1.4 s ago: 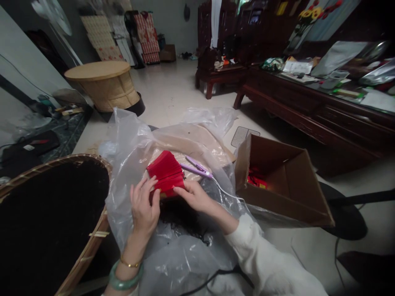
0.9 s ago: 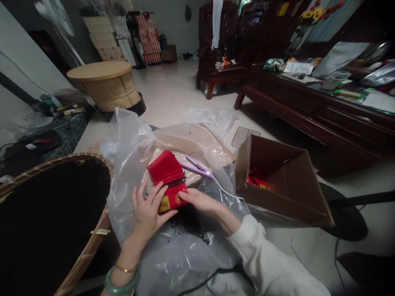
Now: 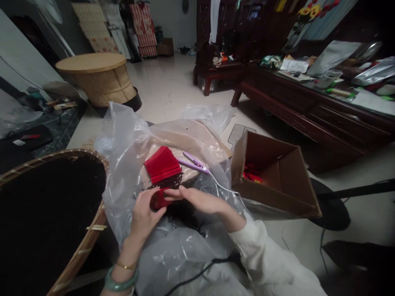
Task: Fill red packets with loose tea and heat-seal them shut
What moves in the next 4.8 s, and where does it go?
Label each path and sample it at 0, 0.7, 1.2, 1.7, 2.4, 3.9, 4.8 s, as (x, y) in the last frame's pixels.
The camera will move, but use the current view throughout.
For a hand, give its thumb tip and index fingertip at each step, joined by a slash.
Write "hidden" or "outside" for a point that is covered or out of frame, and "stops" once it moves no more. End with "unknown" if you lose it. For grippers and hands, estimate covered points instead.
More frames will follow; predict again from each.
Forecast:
red tea packet with gold label: (160, 200) (164, 195) (158, 197) (156, 196) (158, 191) (153, 183) (157, 181)
left hand: (163, 201)/(161, 190) (161, 201)/(165, 200) (159, 200)/(162, 201) (160, 196)/(163, 196) (159, 192)/(167, 186) (164, 181)/(166, 180) (152, 182)/(154, 185)
right hand: (176, 186)/(159, 194) (181, 176)/(169, 182) (186, 209)/(176, 191) (187, 203)/(178, 195) (166, 184)/(162, 175) (168, 178)/(150, 176) (167, 189)/(163, 189)

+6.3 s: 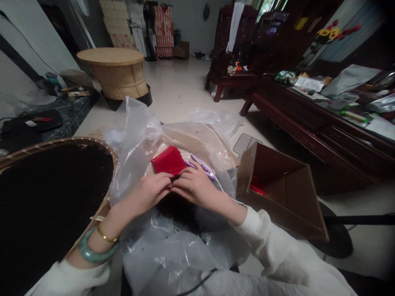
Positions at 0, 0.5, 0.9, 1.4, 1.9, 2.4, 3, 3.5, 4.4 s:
red tea packet with gold label: (172, 183) (175, 186) (171, 189) (168, 185) (172, 186) (176, 196) (177, 196) (176, 197) (176, 202)
purple heat sealer: (203, 168) (203, 168) (203, 168) (203, 168) (203, 168) (203, 168) (199, 164) (199, 163) (182, 183)
left hand: (169, 187)/(171, 190) (164, 190)/(170, 188) (167, 191)/(169, 187) (167, 187)/(167, 179) (168, 173)/(165, 175) (174, 179)/(170, 179) (184, 189)/(181, 184) (184, 191)/(182, 187) (186, 195)/(182, 186)
right hand: (172, 187)/(172, 188) (185, 189)/(182, 180) (173, 190)/(172, 187) (171, 183)/(176, 184) (174, 173)/(174, 163) (174, 180)/(178, 180) (186, 169)/(184, 167) (199, 168)/(199, 161) (184, 187)/(180, 182)

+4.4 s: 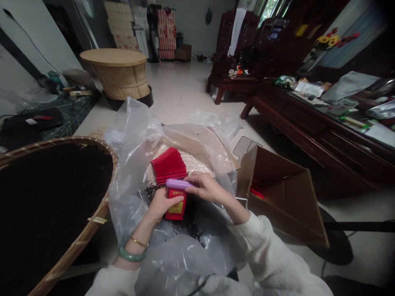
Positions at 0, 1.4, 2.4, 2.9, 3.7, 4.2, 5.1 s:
red tea packet with gold label: (176, 204) (176, 205) (175, 207) (175, 199) (170, 204) (178, 196) hidden
purple heat sealer: (182, 185) (181, 185) (179, 186) (197, 165) (204, 172) stops
left hand: (186, 197)/(182, 188) (177, 185)/(174, 181) (178, 186)/(174, 184) (178, 183)/(174, 180) (172, 183)/(173, 187) (172, 176)/(176, 176) (163, 162)/(161, 157)
right hand: (184, 189)/(180, 184) (183, 191)/(179, 184) (177, 190)/(174, 189) (192, 168)/(192, 159) (176, 187)/(174, 189) (191, 182)/(194, 187) (202, 172)/(192, 180)

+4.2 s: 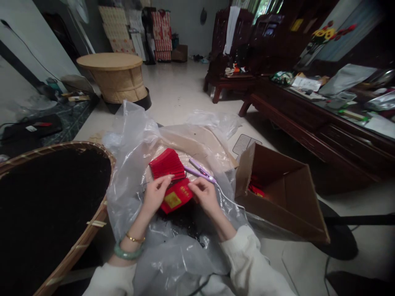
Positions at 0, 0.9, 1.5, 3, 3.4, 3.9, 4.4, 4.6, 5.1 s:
red tea packet with gold label: hidden (166, 161) (166, 187) (173, 196) (172, 199) (171, 204) (163, 200) stops
left hand: (169, 177)/(174, 177) (161, 164)/(159, 159) (163, 188)/(161, 185) (161, 188)/(168, 184) (157, 188)/(152, 175) (170, 206)/(174, 192) (164, 202)/(163, 189) stops
right hand: (188, 183)/(191, 187) (199, 172)/(190, 181) (177, 178)/(176, 162) (175, 201)/(164, 195) (181, 195)/(165, 199) (175, 191)/(166, 212) (195, 229)/(191, 213) (209, 243)/(192, 223) (184, 224)/(176, 191)

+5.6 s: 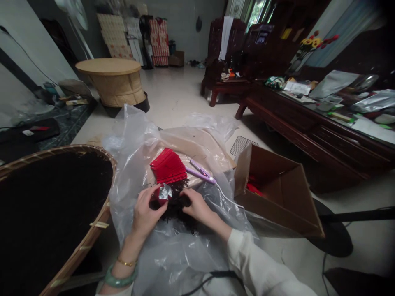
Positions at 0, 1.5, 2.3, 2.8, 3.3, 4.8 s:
red tea packet with gold label: (161, 197) (161, 192) (161, 192) (163, 193) (164, 194) (165, 190)
left hand: (164, 198)/(161, 186) (167, 193)/(160, 182) (166, 193)/(158, 182) (168, 192)/(161, 181) (169, 194)/(162, 185) (166, 195)/(161, 177)
right hand: (185, 207)/(179, 198) (165, 194)/(159, 186) (179, 204)/(174, 195) (172, 186)/(164, 172) (173, 187)/(169, 186) (162, 200)/(166, 198)

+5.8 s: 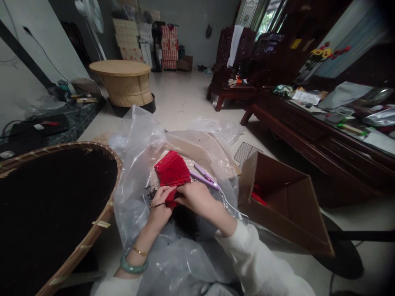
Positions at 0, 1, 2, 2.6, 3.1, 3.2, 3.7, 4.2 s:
red tea packet with gold label: (171, 198) (168, 198) (172, 203) (170, 203) (174, 204) (175, 206) (179, 206) (180, 214)
left hand: (171, 198)/(176, 188) (176, 199)/(172, 184) (179, 205)/(181, 196) (179, 206)/(179, 196) (179, 207)/(179, 191) (177, 207)/(180, 197) (174, 209)/(177, 210) (176, 200)/(174, 198)
right hand: (176, 198)/(174, 195) (171, 199)/(175, 200) (178, 207)/(176, 208) (178, 206)/(172, 201) (181, 204)/(180, 202) (181, 205)/(181, 202) (186, 201)/(183, 192) (181, 196)/(177, 192)

